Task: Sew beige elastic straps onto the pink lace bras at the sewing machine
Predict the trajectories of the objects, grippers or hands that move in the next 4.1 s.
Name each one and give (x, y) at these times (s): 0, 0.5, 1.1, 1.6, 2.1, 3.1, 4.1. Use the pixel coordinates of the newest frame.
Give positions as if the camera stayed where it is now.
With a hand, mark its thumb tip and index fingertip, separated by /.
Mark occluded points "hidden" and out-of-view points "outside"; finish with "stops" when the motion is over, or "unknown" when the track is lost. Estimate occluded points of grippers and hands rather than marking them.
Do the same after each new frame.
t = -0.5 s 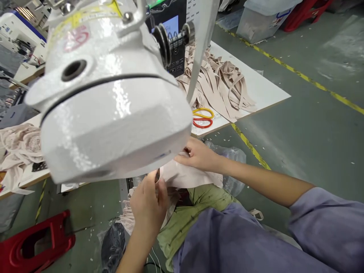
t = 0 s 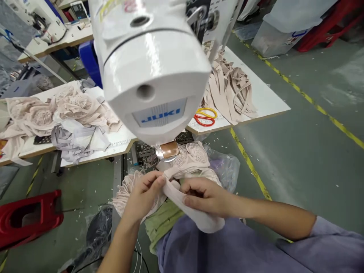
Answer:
pink lace bra with beige strap: (192, 178) (182, 173) (188, 171) (189, 172) (190, 173) (173, 172) (181, 175)
scissors with red and yellow handles: (202, 116) (202, 116) (202, 116) (201, 111) (206, 142) (189, 184) (207, 121)
left hand: (164, 177)/(168, 184) (154, 176)/(156, 178) (164, 176)/(168, 178) unknown
right hand: (180, 198)/(181, 198) (158, 177)/(159, 177) (168, 175)/(164, 169) (201, 122)/(194, 120) (219, 147)/(214, 137) (189, 191)/(184, 176) (208, 126)/(207, 120)

